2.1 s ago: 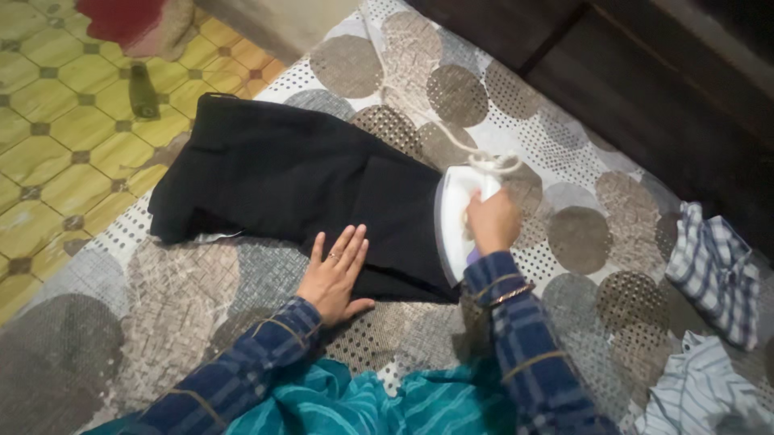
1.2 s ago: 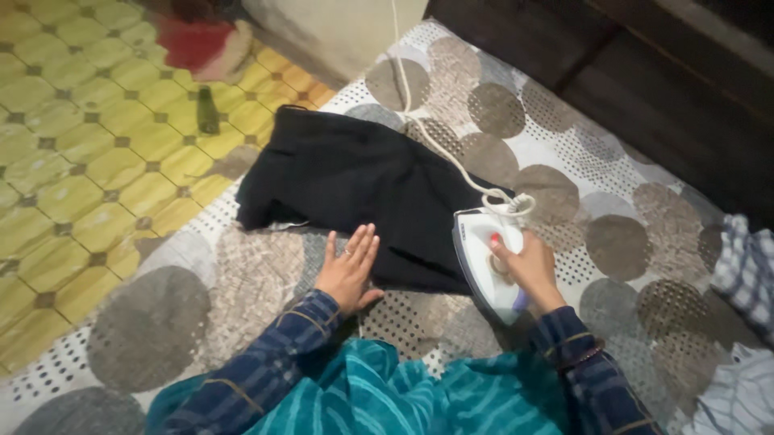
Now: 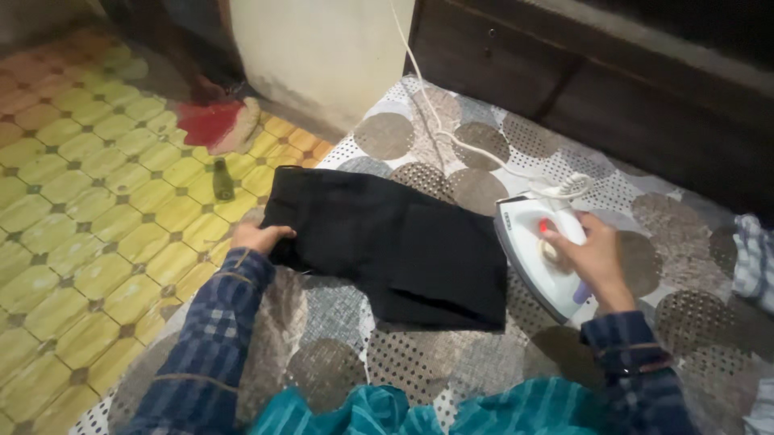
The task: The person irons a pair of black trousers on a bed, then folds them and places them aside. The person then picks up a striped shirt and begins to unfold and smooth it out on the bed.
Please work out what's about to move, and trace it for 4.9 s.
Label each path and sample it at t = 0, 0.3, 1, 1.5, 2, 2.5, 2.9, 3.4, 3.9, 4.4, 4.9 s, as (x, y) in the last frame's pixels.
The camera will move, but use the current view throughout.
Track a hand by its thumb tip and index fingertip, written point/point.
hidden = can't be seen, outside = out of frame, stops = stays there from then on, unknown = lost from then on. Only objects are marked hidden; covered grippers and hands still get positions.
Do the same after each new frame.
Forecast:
black trousers: (381, 242) (411, 257) (464, 256) (470, 259) (454, 258) (469, 256) (467, 259) (468, 257) (488, 268) (432, 238) (404, 241)
white and purple iron: (544, 253) (555, 259) (583, 264) (578, 265) (575, 269) (573, 272) (574, 274) (573, 275) (576, 274) (564, 275) (558, 274)
left hand: (288, 233)/(267, 238) (329, 207)/(308, 192) (477, 295)/(476, 278) (513, 305)/(482, 286) (485, 279)/(471, 260) (506, 287)/(487, 265) (491, 280)/(484, 268) (503, 281)/(491, 246) (457, 231)/(447, 221) (328, 171)/(324, 179) (294, 210)/(276, 207)
right hand: (546, 234)/(560, 219) (554, 246)/(574, 223) (584, 246)/(607, 230) (581, 249)/(602, 236) (575, 251)/(603, 235) (576, 255)/(598, 242) (577, 255)/(604, 241) (576, 258)/(601, 244) (577, 254)/(598, 239) (565, 256)/(575, 244) (562, 257)/(579, 243)

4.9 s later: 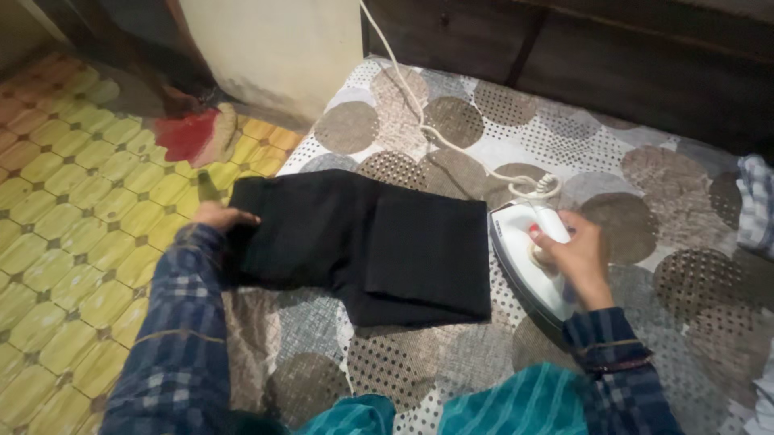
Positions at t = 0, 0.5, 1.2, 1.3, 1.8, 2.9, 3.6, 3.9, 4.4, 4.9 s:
black trousers: (360, 242) (391, 245) (397, 253) (428, 256) (349, 239) (362, 242) (358, 248) (348, 239) (358, 242) (357, 241)
white and purple iron: (533, 254) (530, 251) (553, 252) (559, 249) (539, 252) (529, 254) (534, 252) (539, 247) (542, 253) (542, 253)
left hand: (254, 221)/(236, 219) (342, 181)/(322, 159) (447, 238)/(445, 229) (413, 214)/(409, 200) (236, 192)/(232, 184) (280, 200)/(260, 189) (266, 203)/(251, 194) (246, 213)/(234, 207) (252, 236)/(242, 231) (290, 210)/(272, 200)
right hand: (535, 236)/(553, 217) (531, 232)/(550, 214) (554, 230)/(581, 215) (559, 228)/(583, 214) (537, 231)/(554, 219) (531, 233)/(555, 217) (532, 231)/(553, 212) (539, 236)/(559, 219) (367, 255)/(373, 222) (348, 272)/(353, 223)

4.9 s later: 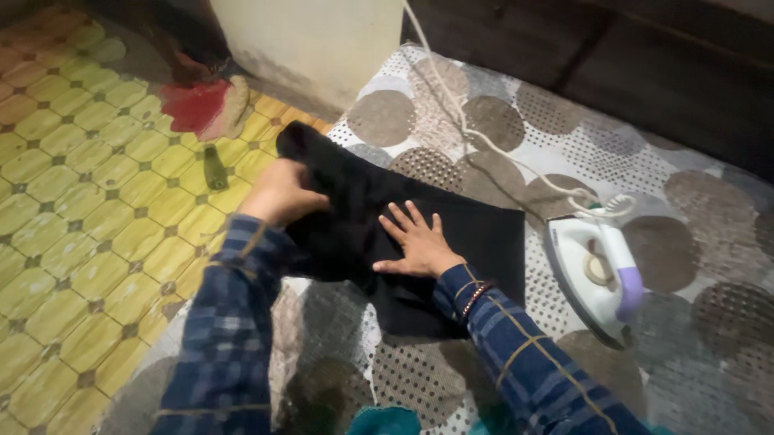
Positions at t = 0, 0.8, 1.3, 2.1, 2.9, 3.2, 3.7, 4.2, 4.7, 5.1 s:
black trousers: (393, 242) (440, 253) (460, 260) stops
white and purple iron: (595, 272) (595, 272) (595, 272) (595, 272) (602, 263) (589, 264) (622, 263) (614, 218) (631, 216) (611, 235)
left hand: (324, 203)/(303, 191) (522, 306)/(508, 293) (448, 239)/(441, 198) (461, 276)/(444, 224) (485, 337)/(494, 282) (481, 331)/(489, 299) (482, 330)/(485, 302) (481, 333)/(483, 302) (477, 331)/(484, 294) (479, 324)/(486, 298)
right hand: (377, 272)/(383, 218) (495, 259)/(489, 260) (498, 247)/(522, 221) (495, 298)/(492, 260) (592, 287)/(606, 273) (599, 272)/(619, 262) (633, 256)/(642, 231) (561, 200)/(559, 202) (551, 217)/(548, 216) (516, 314)/(518, 296)

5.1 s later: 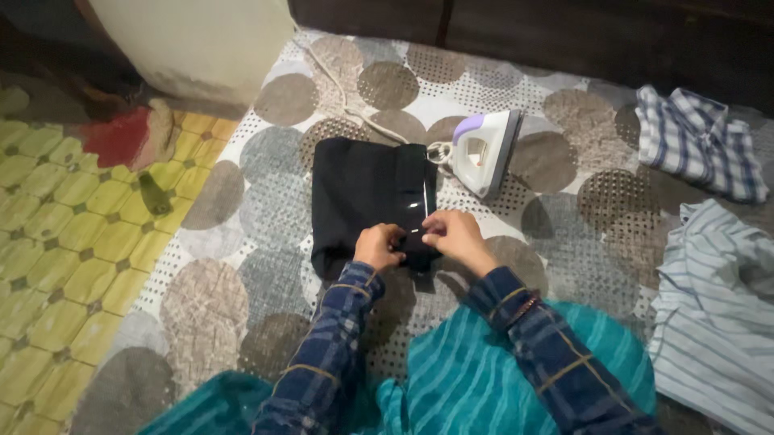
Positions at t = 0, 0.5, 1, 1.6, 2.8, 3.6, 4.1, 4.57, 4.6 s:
left hand: (402, 257)/(403, 234) (405, 260)/(405, 237) (412, 248)/(401, 232) (411, 247)/(410, 232) (404, 255)/(409, 235) (409, 248)/(408, 242) (399, 230)/(399, 230) (418, 266)/(409, 235) (418, 271)/(410, 234)
right hand: (426, 239)/(426, 225) (429, 251)/(433, 239) (421, 273)/(416, 258) (425, 252)/(425, 246) (424, 268)/(428, 256) (426, 259)/(431, 250) (426, 250)/(433, 247) stops

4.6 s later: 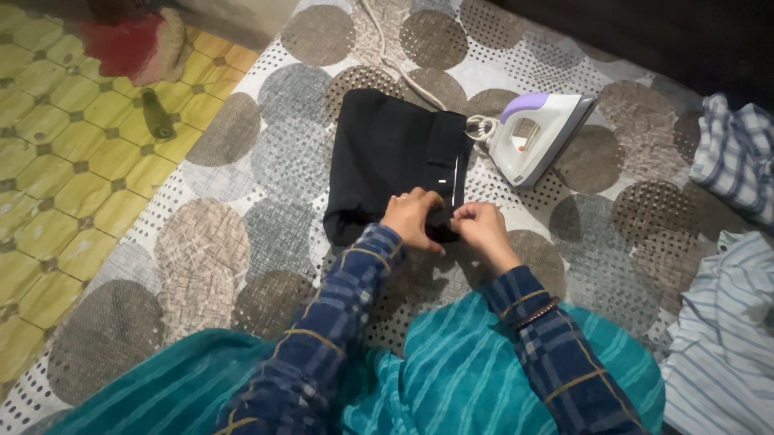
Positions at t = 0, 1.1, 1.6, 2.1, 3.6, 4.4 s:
left hand: (439, 247)/(438, 206) (450, 253)/(436, 243) (438, 223)/(433, 207) (425, 231)/(436, 207) (436, 202)/(441, 197) (434, 201)/(422, 175)
right hand: (454, 222)/(455, 220) (457, 222)/(457, 222) (453, 239)/(453, 235) (433, 265)/(433, 239) (446, 238)/(443, 224) (445, 238)/(435, 226)

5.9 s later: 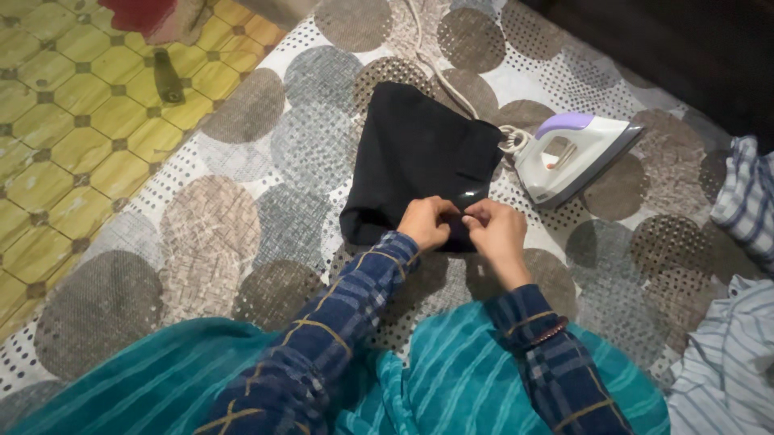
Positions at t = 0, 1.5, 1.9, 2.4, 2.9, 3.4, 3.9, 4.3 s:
left hand: (444, 224)/(456, 212) (454, 229)/(460, 214) (452, 228)/(458, 212) (449, 229)/(459, 211) (445, 225)/(457, 210) (444, 225)/(456, 210) (451, 233)/(456, 210) (443, 234)/(448, 226)
right hand: (467, 218)/(470, 211) (464, 234)/(471, 218) (470, 245)/(469, 236) (465, 222)/(470, 214) (464, 222)/(468, 216) (460, 244)/(466, 233) (468, 233)/(469, 231) (465, 238)/(467, 237)

